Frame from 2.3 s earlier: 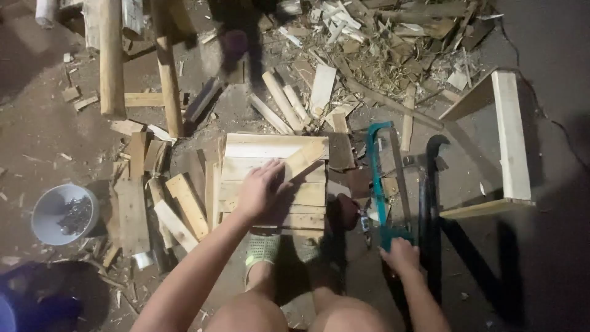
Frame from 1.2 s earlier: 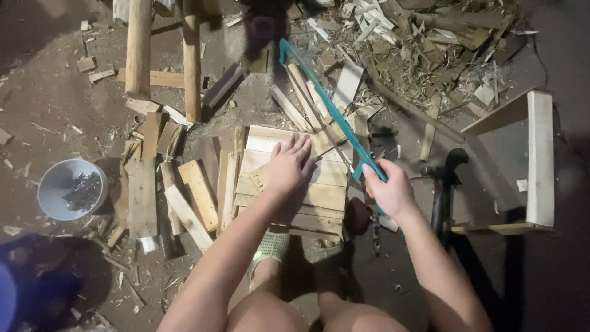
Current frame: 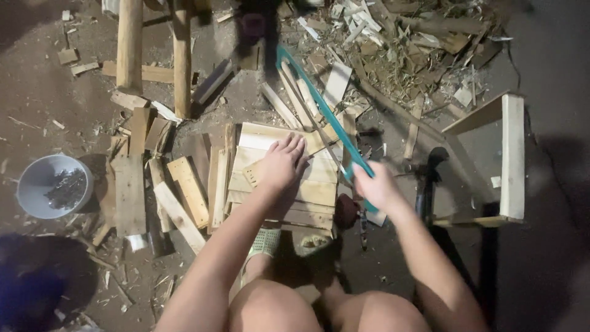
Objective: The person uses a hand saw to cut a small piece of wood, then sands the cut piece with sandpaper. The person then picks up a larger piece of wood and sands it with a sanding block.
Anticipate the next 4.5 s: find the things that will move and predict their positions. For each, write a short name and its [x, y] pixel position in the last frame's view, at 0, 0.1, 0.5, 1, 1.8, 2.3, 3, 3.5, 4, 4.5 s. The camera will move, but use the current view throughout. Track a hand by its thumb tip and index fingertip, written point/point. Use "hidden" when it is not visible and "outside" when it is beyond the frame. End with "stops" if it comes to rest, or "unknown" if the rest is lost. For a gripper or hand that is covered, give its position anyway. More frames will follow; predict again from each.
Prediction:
teal hacksaw: [329, 120] [319, 106] [362, 164] [348, 145] [351, 160] [320, 109] [354, 141] [328, 113] [360, 151] [356, 144]
right hand: [354, 167]/[357, 190] [345, 157]/[347, 176] [403, 236]/[405, 265] [383, 189]/[389, 212] [393, 225]/[397, 255] [348, 155]/[348, 174] [393, 187]/[397, 218] [354, 166]/[354, 188] [407, 205]/[407, 226] [393, 182]/[391, 208]

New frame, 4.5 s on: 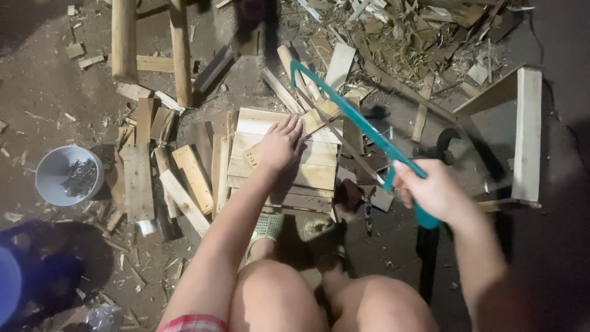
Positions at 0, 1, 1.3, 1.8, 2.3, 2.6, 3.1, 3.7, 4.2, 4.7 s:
teal hacksaw: [358, 127] [361, 139] [362, 121] [323, 94] [330, 94] [333, 95] [336, 94] [339, 99] [344, 98] [353, 141]
left hand: [306, 140]/[302, 120] [308, 142]/[305, 121] [305, 139]/[302, 118] [304, 138]/[297, 118] [295, 132]/[294, 129] [292, 134]/[295, 132] [294, 132]/[297, 129] [298, 132]/[301, 130] [299, 130]/[303, 129] [299, 129]/[295, 128]
right hand: [398, 164]/[397, 191] [405, 190]/[401, 215] [408, 157]/[405, 184] [353, 135]/[353, 158] [363, 160]/[359, 178] [360, 165]/[356, 182] [359, 167]/[354, 183] [358, 175]/[352, 189] [359, 178]/[354, 191] [381, 217]/[378, 226]

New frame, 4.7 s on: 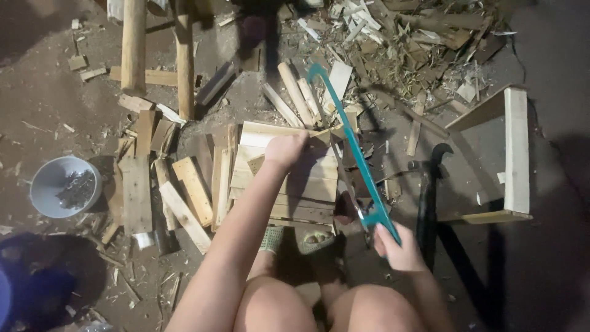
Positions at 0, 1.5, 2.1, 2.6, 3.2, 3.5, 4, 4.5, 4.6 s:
teal hacksaw: [355, 155] [370, 167] [366, 165] [322, 94] [359, 159] [332, 108] [361, 158] [367, 155] [367, 155]
left hand: [301, 142]/[298, 141] [319, 145]/[305, 118] [316, 147]/[302, 122] [318, 147]/[304, 125] [318, 147]/[306, 124] [319, 148]/[306, 123] [318, 146]/[306, 122] stops
right hand: [380, 229]/[378, 238] [411, 240]/[407, 254] [408, 234]/[405, 249] [345, 145]/[346, 162] [392, 226]/[388, 244] [355, 161]/[353, 178] [399, 233]/[394, 248] [402, 193]/[396, 217] [402, 199]/[397, 222]

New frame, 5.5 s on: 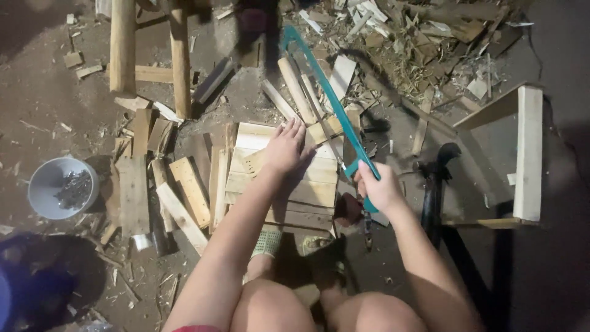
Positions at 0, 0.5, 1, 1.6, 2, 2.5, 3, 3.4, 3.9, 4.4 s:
teal hacksaw: [335, 111] [360, 174] [342, 125] [359, 160] [352, 125] [343, 135] [371, 145] [373, 140] [336, 124] [326, 110]
right hand: [362, 164]/[356, 183] [395, 245]/[392, 261] [373, 164]/[373, 188] [394, 230]/[389, 250] [389, 156]/[386, 184] [370, 190]/[368, 207] [407, 180]/[405, 209] [407, 167]/[405, 198] [362, 178]/[362, 194] [348, 164]/[345, 179]

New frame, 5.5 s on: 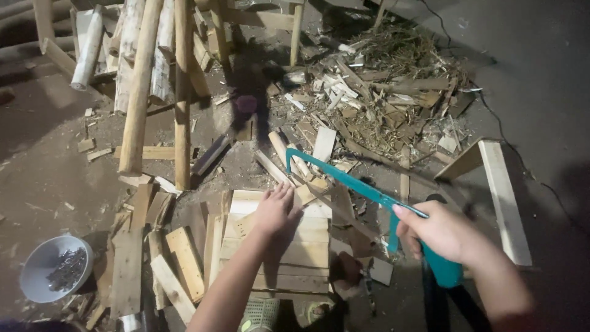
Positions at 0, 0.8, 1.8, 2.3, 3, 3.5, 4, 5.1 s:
teal hacksaw: [366, 196] [347, 231] [326, 178] [339, 202] [349, 212] [324, 174] [356, 223] [344, 212]
left hand: [301, 210]/[292, 185] [303, 208]/[293, 185] [307, 212]/[300, 188] [310, 215]/[303, 192] [315, 215]/[306, 194] [314, 211]/[302, 190] [311, 208]/[300, 189] [309, 209]/[297, 190]
right hand: [397, 210]/[402, 240] [382, 300]/[377, 307] [347, 219]/[341, 237] [365, 257]/[357, 275] [382, 253]/[379, 279] [347, 217]/[344, 235] [401, 294]/[397, 311] [389, 278]/[386, 296]

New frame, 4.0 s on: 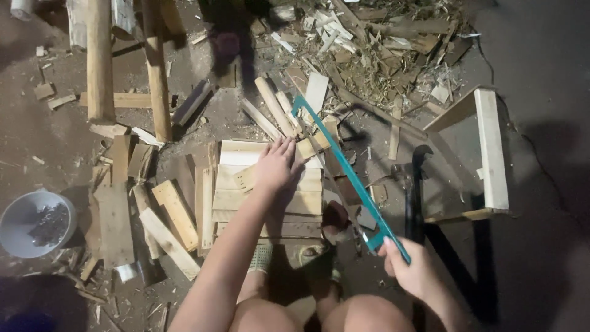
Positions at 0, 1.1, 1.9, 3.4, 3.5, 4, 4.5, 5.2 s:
teal hacksaw: [349, 177] [338, 165] [316, 126] [322, 139] [338, 164] [339, 147] [321, 127] [325, 131]
right hand: [389, 244]/[382, 259] [378, 230]/[373, 246] [341, 166]/[340, 183] [350, 200]/[347, 217] [372, 229]/[366, 247] [365, 172]/[367, 198] [350, 186]/[346, 203] [352, 161]/[349, 182]

